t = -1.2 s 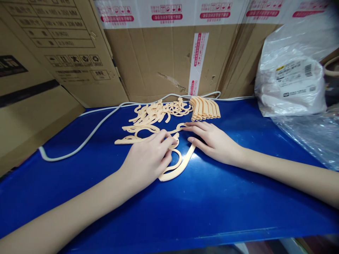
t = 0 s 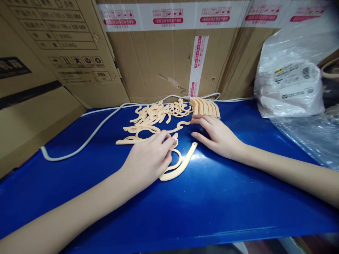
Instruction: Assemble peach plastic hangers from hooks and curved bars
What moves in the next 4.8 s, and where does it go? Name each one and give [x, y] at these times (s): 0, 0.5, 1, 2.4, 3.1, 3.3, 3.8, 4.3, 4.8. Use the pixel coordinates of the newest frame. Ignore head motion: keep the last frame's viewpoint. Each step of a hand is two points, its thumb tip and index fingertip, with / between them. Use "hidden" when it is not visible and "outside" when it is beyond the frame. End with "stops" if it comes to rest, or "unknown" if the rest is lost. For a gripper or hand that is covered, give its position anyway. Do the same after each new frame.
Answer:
peach hanger frame with ring and curved bars: [173, 162] [173, 161] [172, 163] [186, 186] [176, 167] [174, 164] [174, 164] [179, 169] [179, 158]
peach plastic hook: [180, 124] [180, 124] [180, 124] [199, 153] [201, 151] [214, 164] [215, 163] [216, 162] hidden
left hand: [168, 148]/[174, 144] [169, 149]/[175, 144] [170, 151]/[177, 145] [181, 173]/[192, 169] [169, 153]/[180, 148] [169, 150]/[176, 148] [176, 150]/[177, 146] [192, 170]/[184, 164] [186, 169]/[180, 165]
right hand: [193, 134]/[190, 125] [192, 137]/[190, 127] [196, 130]/[193, 119] [192, 142]/[193, 144] [191, 144]/[192, 145] [193, 152]/[195, 154] [194, 140]/[200, 146] [209, 137]/[216, 138] [201, 142]/[192, 149]

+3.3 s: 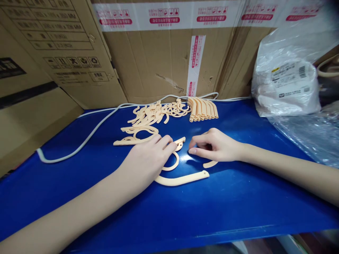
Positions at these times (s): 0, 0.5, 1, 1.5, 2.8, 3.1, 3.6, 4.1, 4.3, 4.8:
peach hanger frame with ring and curved bars: [171, 164] [172, 164] [176, 169] [176, 158] stops
left hand: [166, 151]/[174, 148] [173, 151]/[175, 146] [189, 171]/[181, 164] [183, 170]/[178, 165] [183, 168]/[180, 164] [184, 167]/[180, 164] [184, 167]/[181, 163] [184, 168]/[181, 164] [184, 169]/[181, 164] [184, 168]/[181, 161]
right hand: [190, 152]/[192, 154] [191, 140]/[197, 146] [206, 137]/[214, 137] [198, 142]/[189, 149] [190, 140]/[198, 143] [189, 142]/[192, 140] [191, 139]/[198, 139] [188, 142]/[195, 144] [188, 144]/[195, 145] [188, 147]/[201, 149]

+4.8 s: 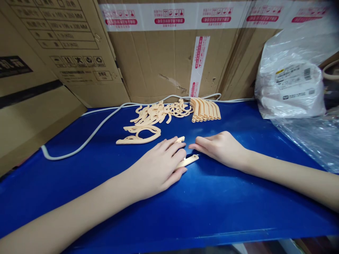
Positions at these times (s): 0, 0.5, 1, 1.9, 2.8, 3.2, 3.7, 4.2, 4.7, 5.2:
peach plastic hook: hidden [222, 143] [222, 142] [222, 141] [220, 141] [207, 147] [198, 143] [198, 143] [197, 143] [197, 137]
right hand: [191, 147]/[204, 150] [196, 143]/[190, 138] [196, 146]/[186, 146] [194, 150]/[191, 151] [193, 152]/[192, 153] [193, 151]/[192, 147] [192, 146]/[185, 144] [191, 146]/[187, 147] [191, 145]/[186, 145] [194, 141]/[186, 135]

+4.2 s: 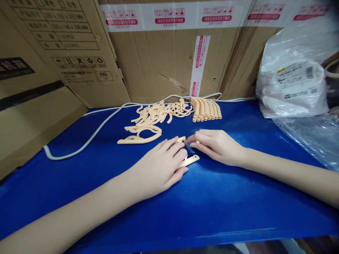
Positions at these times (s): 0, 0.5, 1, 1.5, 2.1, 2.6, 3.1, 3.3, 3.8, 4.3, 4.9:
peach hanger frame with ring and curved bars: [180, 159] [180, 159] [180, 158] [178, 147] [178, 148] [179, 147] [180, 148] [181, 148] [181, 149] [183, 150] [183, 153]
left hand: [187, 169]/[186, 158] [188, 169]/[184, 159] [188, 167]/[184, 162] [182, 152]/[181, 154] [183, 154]/[186, 152] [184, 152]/[181, 159] [185, 155]/[185, 157] [184, 156]/[189, 152] [185, 156]/[192, 150] [184, 160]/[192, 150] [186, 162]/[194, 151]
right hand: [192, 146]/[188, 147] [193, 145]/[187, 145] [195, 140]/[187, 134] [193, 144]/[193, 141] [191, 149]/[199, 152] [191, 147]/[199, 145] [192, 146]/[203, 151] [192, 145]/[201, 153] [193, 146]/[202, 154] [195, 151]/[201, 153] [194, 156]/[201, 153]

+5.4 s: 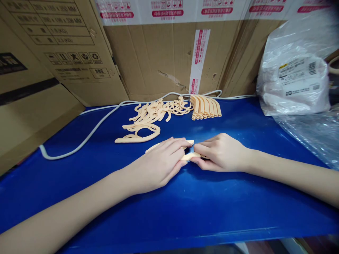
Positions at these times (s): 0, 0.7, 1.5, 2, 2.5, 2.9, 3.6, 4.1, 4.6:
peach hanger frame with ring and curved bars: [180, 155] [176, 157] [174, 153] [175, 154] [175, 155] [175, 156] [175, 157] stops
peach plastic hook: hidden [209, 168] [190, 137] [188, 137] [187, 137] [187, 140] [186, 146] [187, 155] [180, 162]
left hand: [186, 163]/[192, 157] [179, 153]/[184, 149] [177, 147]/[182, 147] [177, 148]/[184, 147] [178, 149]/[184, 148] stops
right hand: [193, 159]/[201, 158] [195, 185]/[209, 168] [191, 162]/[198, 145] [191, 166]/[194, 152] [193, 177]/[193, 158] [195, 177]/[191, 157] [196, 181]/[186, 163] [198, 179]/[186, 172] [195, 177]/[178, 179]

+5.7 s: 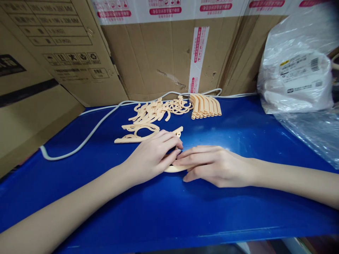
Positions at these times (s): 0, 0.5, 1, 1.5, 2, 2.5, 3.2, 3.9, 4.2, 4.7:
left hand: [180, 151]/[183, 152] [178, 150]/[184, 154] [166, 150]/[185, 148] [172, 147]/[183, 152] [177, 150]/[184, 152] [177, 150]/[183, 151] [176, 147]/[182, 150] [168, 145]/[182, 148] [174, 147]/[181, 149] [175, 149]/[181, 150]
right hand: [196, 175]/[185, 182] [193, 172]/[185, 177] [193, 172]/[185, 178] [193, 171]/[187, 178] [193, 170]/[186, 176] [193, 169]/[190, 175] [194, 162]/[188, 165] [195, 159]/[192, 163] stops

